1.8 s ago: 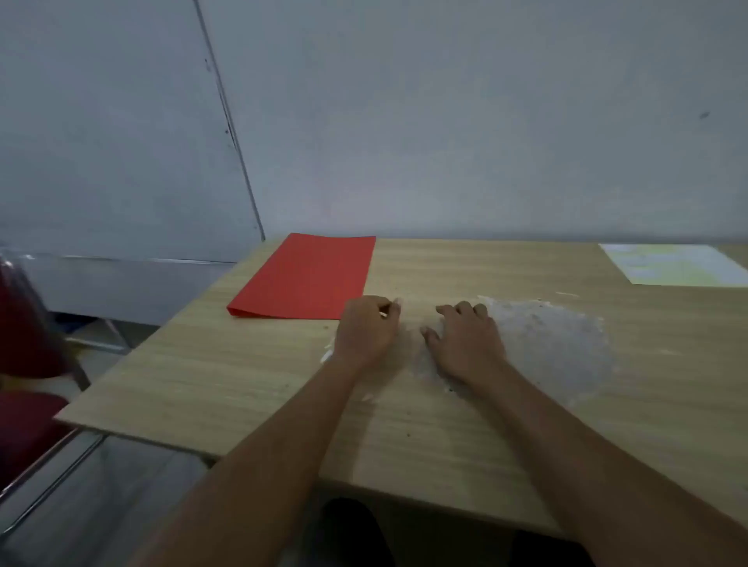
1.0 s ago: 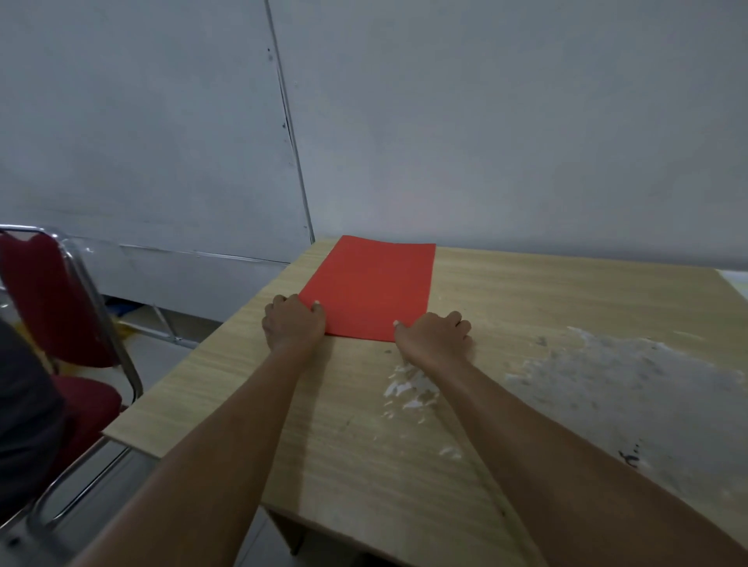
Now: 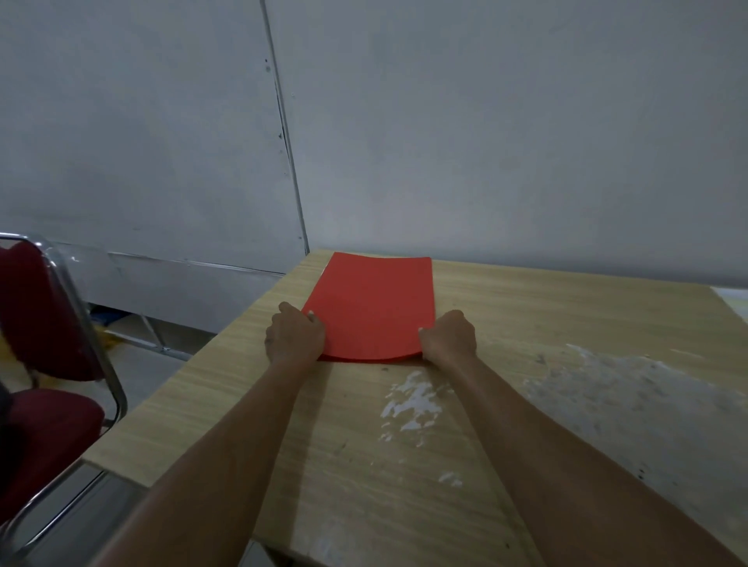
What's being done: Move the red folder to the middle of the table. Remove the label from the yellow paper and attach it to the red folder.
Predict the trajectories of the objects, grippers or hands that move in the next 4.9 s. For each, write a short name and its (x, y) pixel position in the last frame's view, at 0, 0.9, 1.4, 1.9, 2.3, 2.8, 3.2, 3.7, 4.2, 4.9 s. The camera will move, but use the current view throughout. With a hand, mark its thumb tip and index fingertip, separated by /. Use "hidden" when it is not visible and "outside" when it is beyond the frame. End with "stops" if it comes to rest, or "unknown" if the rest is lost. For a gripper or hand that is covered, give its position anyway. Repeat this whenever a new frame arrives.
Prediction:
red folder: (375, 304) (579, 368) (615, 392) (611, 390) (598, 383) stops
left hand: (309, 313)/(292, 318) (502, 371)/(489, 379) (531, 396)/(512, 399) (605, 420)/(573, 365) (620, 441)/(582, 385) (643, 419)/(611, 392) outside/(733, 399) outside outside outside
right hand: (423, 330)/(437, 329) (696, 431)/(700, 414) outside (704, 456)/(725, 421) (684, 453)/(706, 410) (727, 446)/(730, 422) outside outside outside outside

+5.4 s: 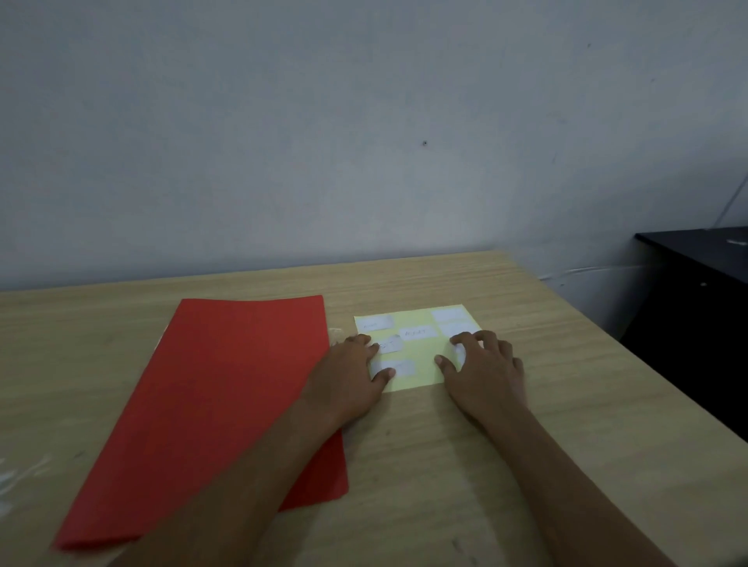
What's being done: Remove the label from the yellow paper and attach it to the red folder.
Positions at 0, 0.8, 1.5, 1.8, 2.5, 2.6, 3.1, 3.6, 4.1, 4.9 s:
yellow label sheet: (423, 346) (418, 367) (418, 368) (419, 368) (425, 363) stops
white handwritten label: (417, 333) (417, 333) (408, 351) (406, 343) (256, 315) (241, 318) (201, 319) (196, 324) stops
left hand: (393, 367)/(379, 339) (399, 388)/(377, 348) (398, 387)/(377, 346) (404, 383)/(376, 345) (240, 315)/(237, 325) (226, 316)/(222, 326) (184, 318)/(185, 325) (181, 321)/(178, 331) (176, 323)/(187, 320) (184, 331)/(183, 318)
right hand: (440, 355)/(454, 339) (422, 353)/(428, 329) (430, 343)/(428, 342) (433, 334)/(428, 335) (279, 309)/(278, 303) (264, 312)/(267, 304) (221, 317)/(227, 312) (215, 317)/(223, 315) (216, 319)/(223, 319) (203, 333)/(221, 316)

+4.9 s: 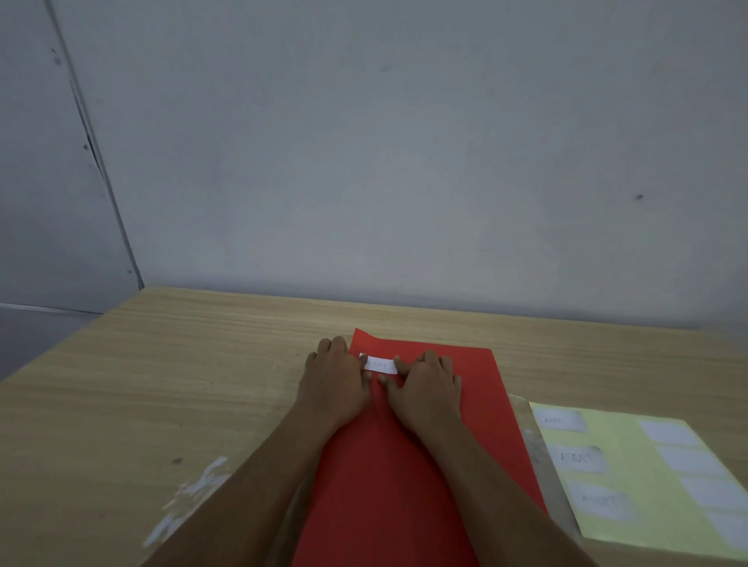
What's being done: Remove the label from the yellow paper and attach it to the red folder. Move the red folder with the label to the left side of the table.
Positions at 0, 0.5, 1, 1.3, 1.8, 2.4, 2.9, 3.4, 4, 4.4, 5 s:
left hand: (368, 366)/(362, 351) (380, 388)/(376, 362) (380, 389)/(364, 349) (379, 392)/(374, 350) (379, 390)/(369, 349) (379, 389)/(373, 360) (380, 393)/(360, 350) (381, 395)/(365, 350) (380, 391)/(373, 368) (379, 391)/(364, 365) (357, 383)/(342, 366)
right hand: (384, 372)/(395, 356) (383, 380)/(384, 366) (385, 380)/(392, 355) (386, 380)/(379, 353) (385, 379)/(383, 353) (386, 383)/(382, 367) (387, 383)/(396, 356) (387, 385)/(387, 356) (386, 383)/(386, 365) (384, 383)/(397, 368) (431, 404)/(449, 398)

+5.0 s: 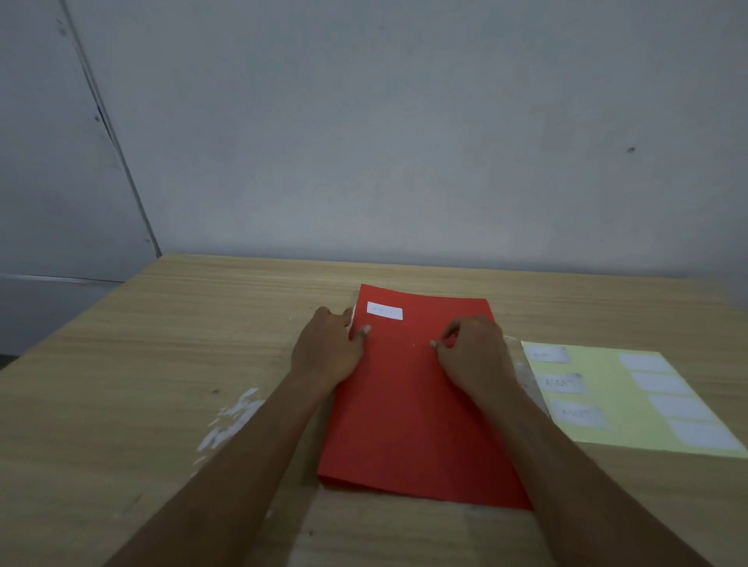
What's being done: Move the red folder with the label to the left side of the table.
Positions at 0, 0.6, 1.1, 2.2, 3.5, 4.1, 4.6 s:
red folder: (417, 379) (420, 383) (409, 380) (267, 322) (263, 319) (256, 314) (256, 314)
white handwritten label: (385, 311) (383, 316) (369, 313) (236, 276) stops
left hand: (367, 325)/(352, 313) (349, 359)/(336, 369) (334, 356)/(324, 367) (191, 309)/(183, 316) (192, 307)/(186, 300) (380, 380)/(383, 357) (385, 389)/(385, 361)
right hand: (433, 342)/(449, 338) (459, 369)/(500, 360) (452, 364)/(485, 361) (309, 305)/(319, 295) (311, 317)/(313, 309) (386, 375)/(387, 346) (396, 379)/(396, 352)

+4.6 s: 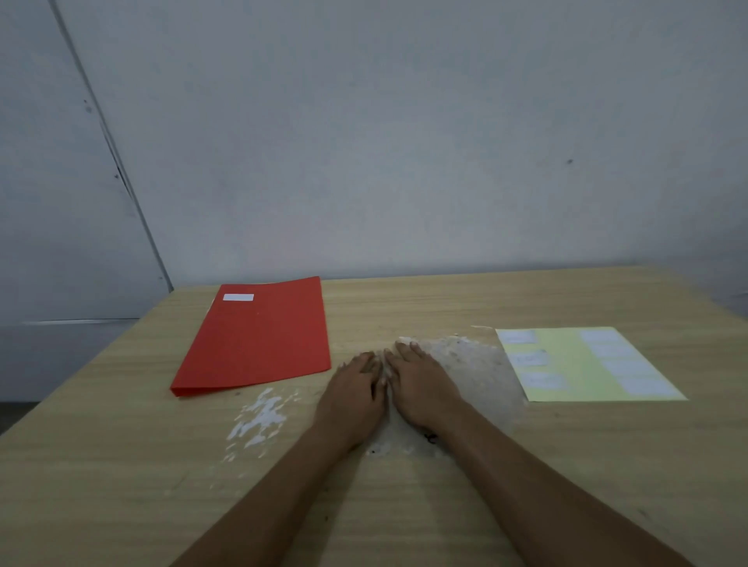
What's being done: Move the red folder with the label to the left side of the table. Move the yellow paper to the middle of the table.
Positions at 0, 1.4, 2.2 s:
yellow label sheet: (580, 362) (547, 349) (512, 314)
left hand: (380, 376)/(378, 355) (541, 370)/(526, 351) (501, 304)/(495, 294)
right hand: (389, 367)/(388, 347) (581, 365)/(579, 345) (534, 304)/(535, 291)

